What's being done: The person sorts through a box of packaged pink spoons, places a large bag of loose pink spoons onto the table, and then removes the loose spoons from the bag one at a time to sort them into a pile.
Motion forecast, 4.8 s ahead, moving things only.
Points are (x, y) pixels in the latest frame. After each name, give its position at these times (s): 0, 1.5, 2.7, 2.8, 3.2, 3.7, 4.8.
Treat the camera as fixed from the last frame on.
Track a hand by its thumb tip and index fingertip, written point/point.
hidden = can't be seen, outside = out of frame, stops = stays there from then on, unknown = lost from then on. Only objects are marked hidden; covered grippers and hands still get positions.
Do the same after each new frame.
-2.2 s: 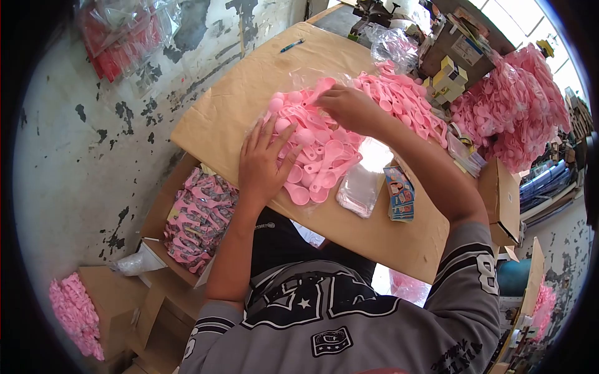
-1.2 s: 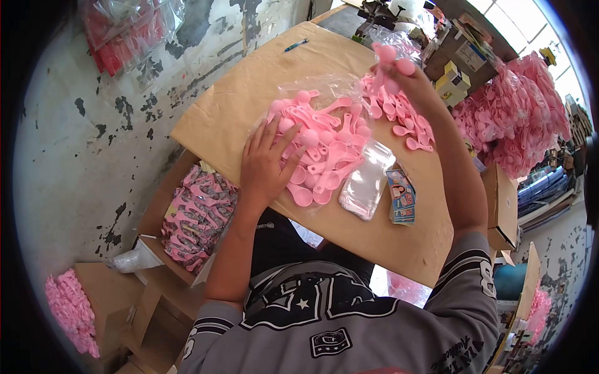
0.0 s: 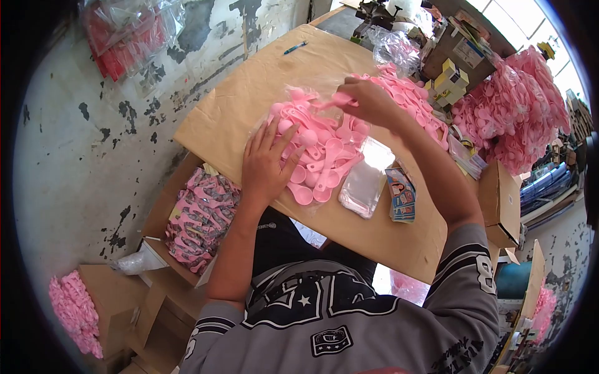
pink plastic spoon: hidden hidden (339, 118) (349, 116) (389, 96) hidden hidden
right hand: (340, 106)/(343, 99) (367, 78)/(357, 71) (343, 96)/(336, 82) (353, 91)/(347, 80) (399, 73)/(399, 64) (333, 122)/(319, 118) (343, 120)/(342, 110)

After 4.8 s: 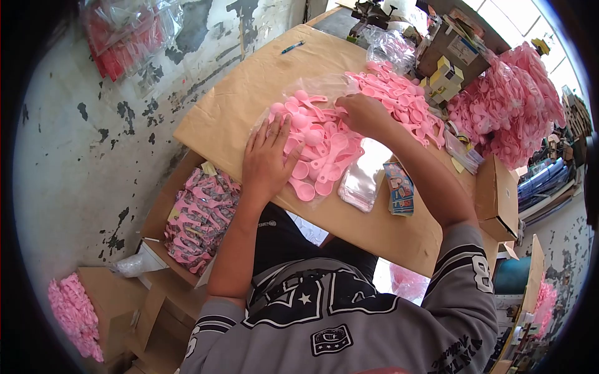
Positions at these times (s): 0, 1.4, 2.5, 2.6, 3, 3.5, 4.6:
pink plastic spoon: hidden hidden (387, 80) (408, 70) hidden hidden hidden
right hand: (341, 116)/(340, 107) (413, 65)/(419, 54) (386, 96)/(388, 95) (400, 83)/(404, 85) (368, 116)/(373, 112) (364, 128)/(366, 119) (360, 130)/(356, 122)

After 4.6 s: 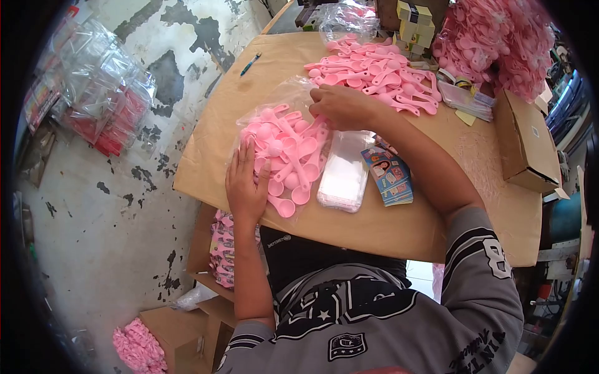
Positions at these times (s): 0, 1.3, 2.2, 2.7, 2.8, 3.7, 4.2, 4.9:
right hand: (328, 123)/(320, 116) (310, 148)/(306, 132) (347, 55)/(343, 41) (286, 158)/(283, 146) (289, 149)/(290, 139) (304, 103)/(301, 92) (296, 132)/(283, 120) (280, 129)/(278, 127)

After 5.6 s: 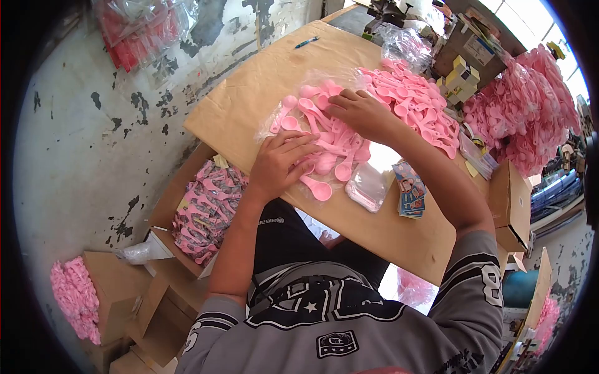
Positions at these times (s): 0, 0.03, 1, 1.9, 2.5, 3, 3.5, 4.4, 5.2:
left hand: (312, 164)/(317, 149) (312, 164)/(317, 149) (311, 164)/(317, 148) (312, 165)/(319, 150) (311, 163)/(318, 149) (309, 161)/(317, 147) (309, 161)/(318, 149) (287, 135)/(277, 114) (290, 138)/(283, 123)
right hand: (348, 119)/(330, 111) (348, 118)/(331, 110) (385, 87)/(386, 72) (353, 101)/(352, 99) (356, 130)/(344, 117) (368, 122)/(358, 114) (426, 79)/(429, 95) (336, 123)/(329, 92) (355, 105)/(348, 96)

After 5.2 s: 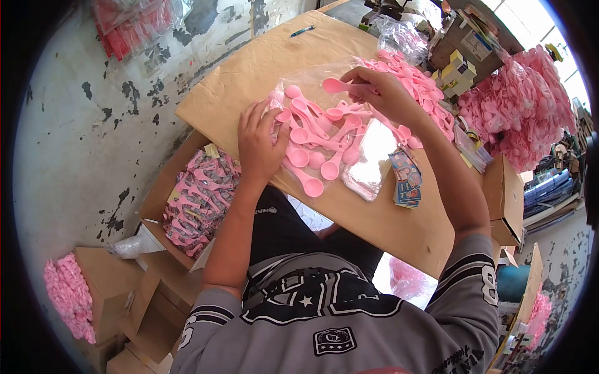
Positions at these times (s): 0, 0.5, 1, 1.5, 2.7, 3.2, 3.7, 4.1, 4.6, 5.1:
pink plastic spoon: (344, 112) (344, 111) (342, 114) (414, 40) hidden hidden hidden hidden hidden hidden
pair of pink spoons: hidden hidden hidden hidden hidden hidden (337, 125) (321, 111) (345, 83) hidden
right hand: (352, 92)/(345, 84) (356, 116)/(347, 103) (352, 118)/(346, 110) (408, 49)/(404, 51) (387, 69)/(382, 73) (346, 130)/(331, 114) (348, 131)/(342, 118) (323, 123)/(330, 115) (345, 94)/(348, 93) (330, 107)/(336, 96)

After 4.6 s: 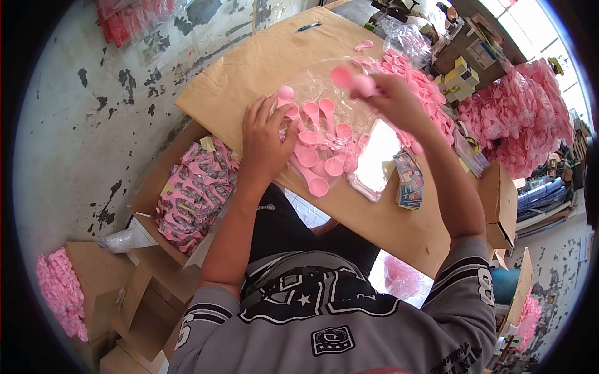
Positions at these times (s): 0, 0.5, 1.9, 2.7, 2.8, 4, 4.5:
pink plastic spoon: hidden hidden (345, 140) (372, 83) (389, 63) hidden hidden
pair of pink spoons: hidden hidden hidden (339, 149) (339, 149) (342, 123) hidden
left hand: (295, 123)/(291, 107) (295, 123)/(291, 107) (293, 122)/(288, 103) (297, 120)/(291, 104) (298, 120)/(292, 104) (282, 118)/(278, 101) (285, 113)/(273, 97)
right hand: (356, 94)/(358, 93) (339, 106)/(344, 95) (348, 144)/(333, 131) (392, 90)/(393, 80) (410, 77)/(410, 69) (368, 125)/(365, 118) (396, 97)/(391, 89)

